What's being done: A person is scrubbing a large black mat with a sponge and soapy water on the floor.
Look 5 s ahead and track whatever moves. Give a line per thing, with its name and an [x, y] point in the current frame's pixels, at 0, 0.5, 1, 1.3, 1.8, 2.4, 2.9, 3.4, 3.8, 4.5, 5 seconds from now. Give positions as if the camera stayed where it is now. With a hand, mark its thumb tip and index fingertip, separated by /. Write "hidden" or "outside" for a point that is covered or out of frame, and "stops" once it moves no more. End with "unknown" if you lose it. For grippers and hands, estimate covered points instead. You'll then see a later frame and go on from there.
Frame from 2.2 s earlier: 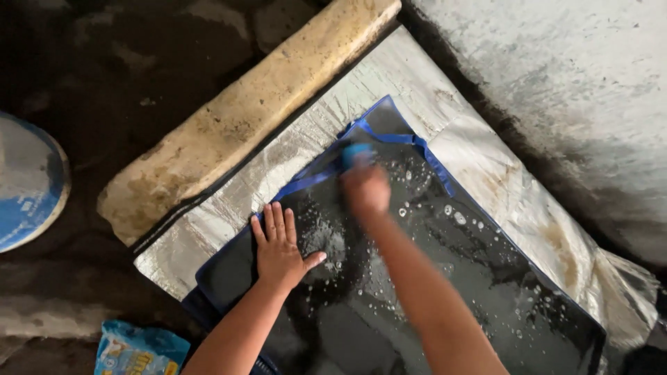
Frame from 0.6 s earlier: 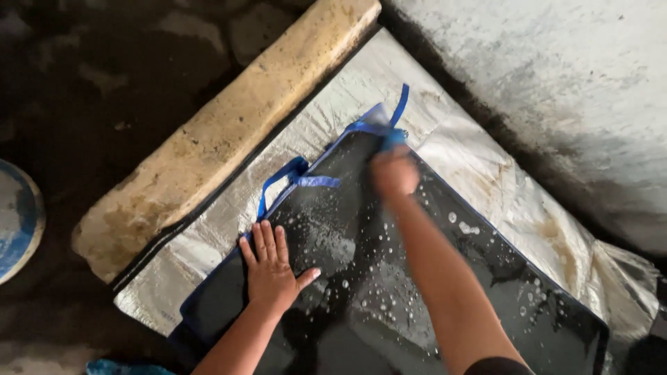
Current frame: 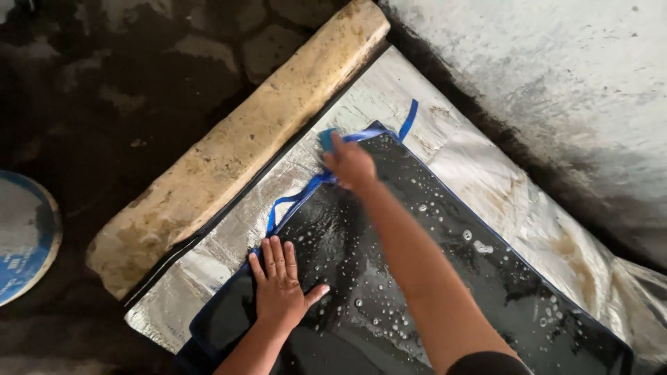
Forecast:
blue scrubbing sponge: [330, 142] [528, 269] [393, 135] [379, 133] [418, 245] [357, 213] [359, 157] [384, 125] [362, 142] [440, 180] [393, 139]
right hand: [341, 157]/[345, 147] [520, 267]/[521, 276] [385, 166]/[387, 155] [379, 146]/[389, 135] [424, 261]/[431, 250] [365, 235]/[363, 228] [361, 155]/[369, 171] [368, 137]/[382, 119] [352, 146]/[372, 132] [435, 182]/[442, 192] [390, 153]/[399, 142]

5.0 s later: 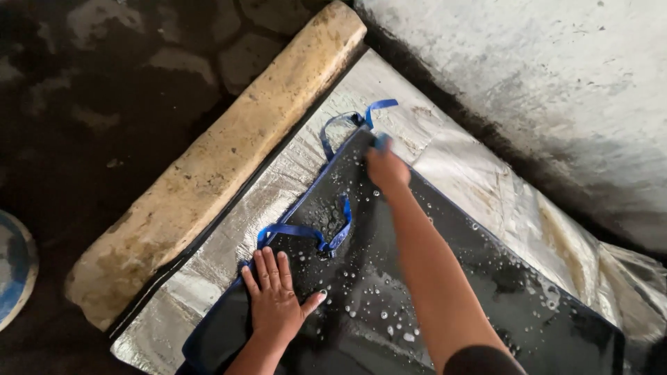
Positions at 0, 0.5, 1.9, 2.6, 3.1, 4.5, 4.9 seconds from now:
blue scrubbing sponge: [380, 144] [319, 192] [526, 272] [509, 278] [423, 293] outside outside
left hand: [323, 296]/[281, 253] [324, 293]/[281, 251] [327, 301]/[286, 255] [325, 301]/[284, 256] [325, 304]/[287, 258] outside outside
right hand: [377, 158]/[386, 146] [322, 191]/[333, 211] [509, 271]/[518, 268] [487, 275]/[508, 271] [415, 324]/[425, 312] outside outside

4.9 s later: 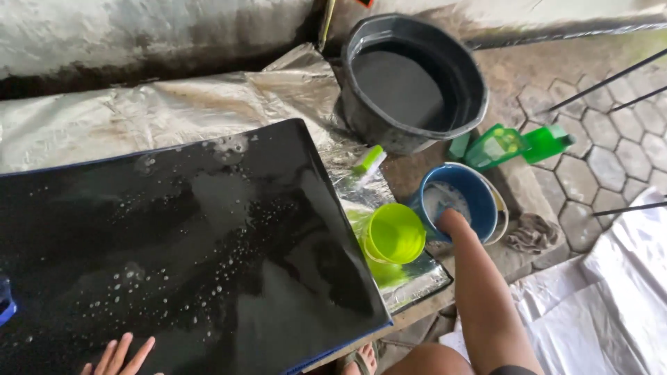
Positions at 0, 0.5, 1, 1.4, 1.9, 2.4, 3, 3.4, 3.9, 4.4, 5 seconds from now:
blue scrubbing sponge: [344, 208] [289, 260] [237, 211] [185, 226] [120, 284] [64, 344] [82, 307] [272, 193] [161, 238] [44, 314] [238, 157]
left hand: [160, 367]/[149, 336] [164, 361]/[140, 325] [156, 366]/[133, 328] [154, 367]/[133, 328] [151, 367]/[131, 329] [99, 367]/[42, 351] [96, 367]/[37, 349] [99, 365]/[40, 346] [97, 367]/[41, 348] [94, 366]/[37, 349] [102, 361]/[40, 344]
right hand: [437, 221]/[444, 219] [301, 278]/[297, 244] [233, 232]/[231, 221] [194, 248]/[207, 252] [147, 292]/[136, 290] [88, 336]/[73, 327] [108, 315]/[105, 309] [253, 209]/[268, 197] [173, 264]/[186, 266] [57, 330]/[48, 300] [223, 174]/[238, 178]

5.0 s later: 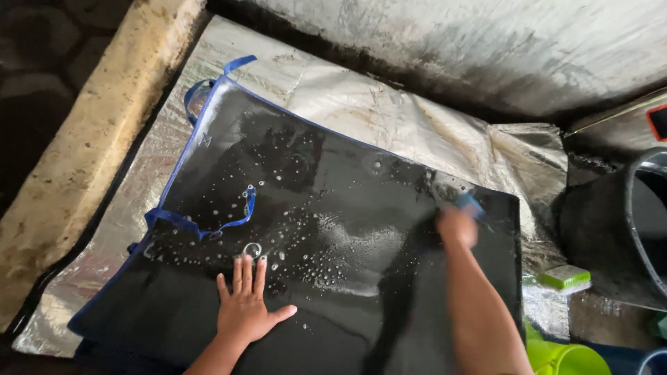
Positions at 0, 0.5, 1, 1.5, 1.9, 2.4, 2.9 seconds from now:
blue scrubbing sponge: [468, 206] [364, 153] [385, 153] [390, 156] [467, 223] [513, 283] [427, 351]
right hand: [446, 212]/[451, 220] [353, 169]/[362, 170] [372, 169]/[382, 167] [382, 170]/[389, 178] [445, 233]/[455, 238] [489, 284]/[514, 278] outside/[428, 356]

